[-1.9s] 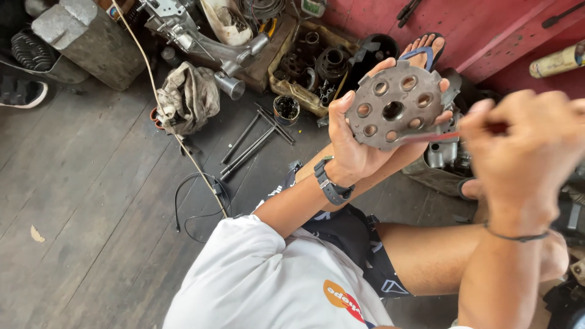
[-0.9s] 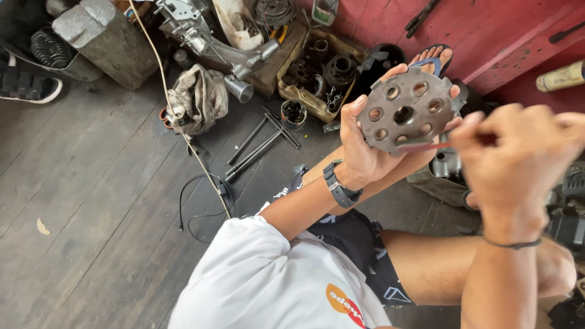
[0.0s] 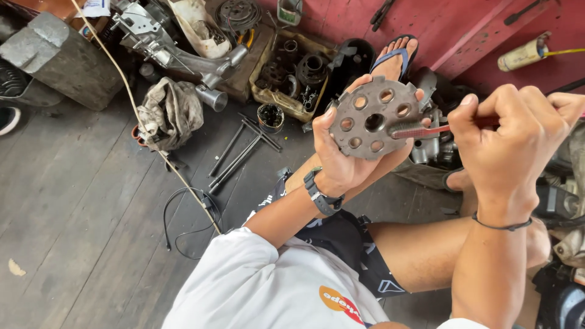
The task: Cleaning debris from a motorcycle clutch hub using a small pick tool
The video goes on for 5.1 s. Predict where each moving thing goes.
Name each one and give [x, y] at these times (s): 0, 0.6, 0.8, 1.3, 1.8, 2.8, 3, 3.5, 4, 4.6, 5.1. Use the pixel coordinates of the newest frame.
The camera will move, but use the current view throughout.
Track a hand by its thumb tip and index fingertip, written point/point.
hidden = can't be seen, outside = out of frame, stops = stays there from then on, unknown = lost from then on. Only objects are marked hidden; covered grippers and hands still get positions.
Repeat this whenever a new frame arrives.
round metal clutch hub: [376, 118] [380, 119] [381, 122] [384, 124] [388, 128] [406, 146] [406, 145] [408, 148] [405, 148] [408, 152] [411, 150]
small red-handled wire brush: [480, 123] [487, 122] [449, 135] [484, 124] [496, 115] [495, 133] [521, 124] [517, 122] [493, 126] [494, 129] [490, 132]
left hand: [332, 107]/[372, 79] [337, 106]/[376, 78] [336, 108]/[379, 86] [343, 110]/[384, 86] [347, 115]/[391, 89] [369, 131]/[414, 113] [369, 130]/[414, 110] [372, 133]/[416, 116] [369, 130]/[413, 115] [370, 138]/[417, 120] [374, 137]/[416, 122]
right hand: [477, 97]/[489, 129] [484, 94]/[499, 124] [443, 108]/[451, 139] [479, 93]/[488, 124] [492, 82]/[500, 116] [492, 96]/[505, 136] [532, 86]/[542, 129] [522, 87]/[530, 126] [494, 91]/[502, 128] [497, 95]/[502, 130] [496, 99]/[498, 134]

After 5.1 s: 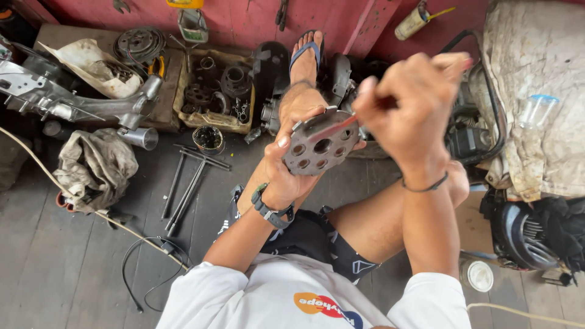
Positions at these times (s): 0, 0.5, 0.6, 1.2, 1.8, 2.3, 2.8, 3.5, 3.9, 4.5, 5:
small red-handled wire brush: [379, 105] [398, 93] [371, 105] [375, 105] [381, 105] [400, 91] [373, 105] [386, 99] [401, 88] [397, 91] [370, 108]
right hand: [373, 75]/[386, 105] [390, 57]/[412, 95] [359, 76]/[375, 101] [364, 73]/[381, 102] [370, 75]/[384, 104] [395, 58]/[413, 94] [361, 72]/[383, 103] [379, 65]/[396, 98] [399, 54]/[416, 91] [395, 57]/[414, 95] [359, 76]/[377, 105]

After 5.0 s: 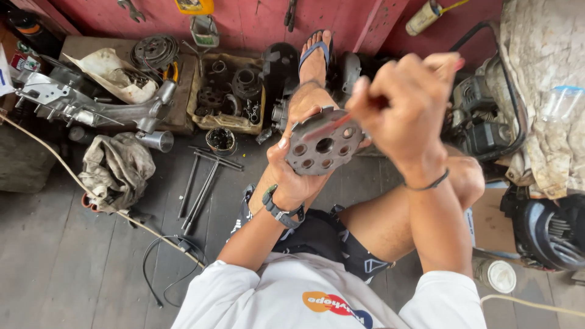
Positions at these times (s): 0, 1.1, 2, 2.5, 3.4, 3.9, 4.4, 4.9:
small red-handled wire brush: [373, 106] [380, 103] [390, 97] [392, 94] [388, 96] [368, 108] [393, 95] [377, 97]
left hand: [284, 139]/[318, 110] [285, 138]/[317, 111] [285, 138]/[319, 105] [285, 136]/[318, 107] [282, 138]/[316, 107] [282, 137]/[314, 106] [285, 143]/[338, 108] [281, 135]/[315, 106]
right hand: [361, 74]/[380, 102] [369, 71]/[383, 97] [378, 64]/[396, 97] [386, 63]/[399, 93] [381, 64]/[397, 96] [356, 77]/[378, 108] [386, 61]/[408, 98] [367, 68]/[385, 99]

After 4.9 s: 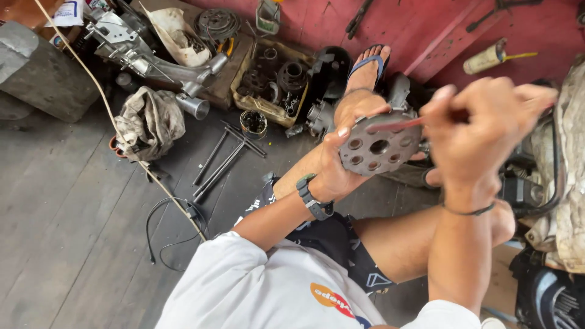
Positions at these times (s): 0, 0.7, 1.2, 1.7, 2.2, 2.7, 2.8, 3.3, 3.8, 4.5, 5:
round metal clutch hub: [379, 143] [378, 141] [373, 140] [378, 139] [379, 141] [375, 141] [377, 141] [377, 142] [384, 141] [368, 136] [376, 138]
small red-handled wire brush: [452, 116] [464, 113] [447, 121] [444, 120] [467, 112] [432, 126] [462, 115] [437, 126] [476, 115] [427, 121] [457, 109]
left hand: [344, 128]/[385, 110] [344, 129]/[386, 108] [335, 128]/[374, 107] [343, 130]/[379, 108] [343, 132]/[389, 113] [339, 131]/[376, 111] [340, 131]/[384, 109] [340, 131]/[377, 111] [348, 132]/[387, 110] [332, 126]/[369, 103] [340, 128]/[379, 106]
right hand: [453, 86]/[458, 120] [470, 79]/[479, 120] [437, 90]/[448, 124] [438, 90]/[447, 125] [470, 78]/[478, 121] [427, 97]/[438, 131] [465, 83]/[472, 122] [432, 95]/[445, 129] [474, 85]/[485, 122] [418, 90]/[432, 123] [460, 75]/[473, 118]

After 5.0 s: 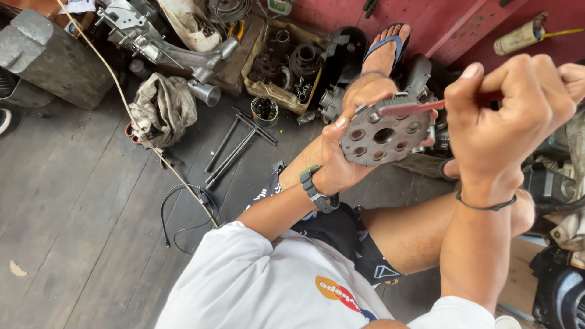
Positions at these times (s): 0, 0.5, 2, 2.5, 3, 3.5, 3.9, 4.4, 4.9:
small red-handled wire brush: [475, 100] [435, 112] [459, 106] [441, 117] [501, 104] [459, 120] [484, 111] [463, 119] [495, 104]
right hand: [481, 60]/[494, 109] [431, 79]/[443, 112] [463, 67]/[475, 107] [432, 85]/[445, 120] [504, 64]/[516, 113] [450, 87]/[464, 120] [482, 73]/[486, 111] [458, 85]/[466, 118] [495, 65]/[501, 110]

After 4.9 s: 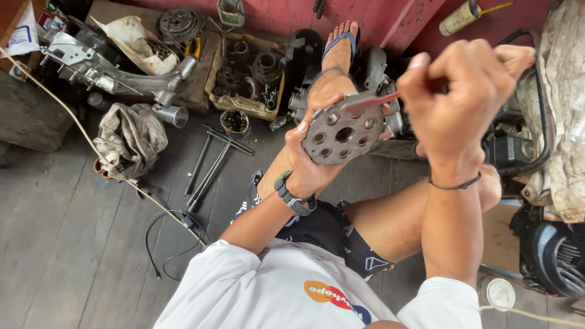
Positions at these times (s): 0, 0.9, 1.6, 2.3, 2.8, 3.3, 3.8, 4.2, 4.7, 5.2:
round metal clutch hub: [343, 130] [343, 129] [358, 136] [364, 133] [358, 131] [363, 130] [354, 129] stops
small red-handled wire brush: [431, 87] [395, 106] [421, 110] [449, 99] [416, 105] [459, 90] [431, 98] [447, 92] [434, 95] [424, 99]
left hand: [303, 124]/[339, 96] [301, 122]/[339, 97] [316, 125]/[354, 104] [322, 123]/[360, 103] [315, 121]/[351, 99] [322, 120]/[358, 98] [314, 118]/[352, 96] stops
right hand: [424, 51]/[438, 91] [382, 75]/[402, 106] [408, 78]/[424, 109] [440, 62]/[454, 99] [405, 73]/[420, 105] [458, 54]/[473, 94] [419, 66]/[435, 97] [434, 58]/[450, 98] [419, 63]/[437, 98] [415, 65]/[429, 98]

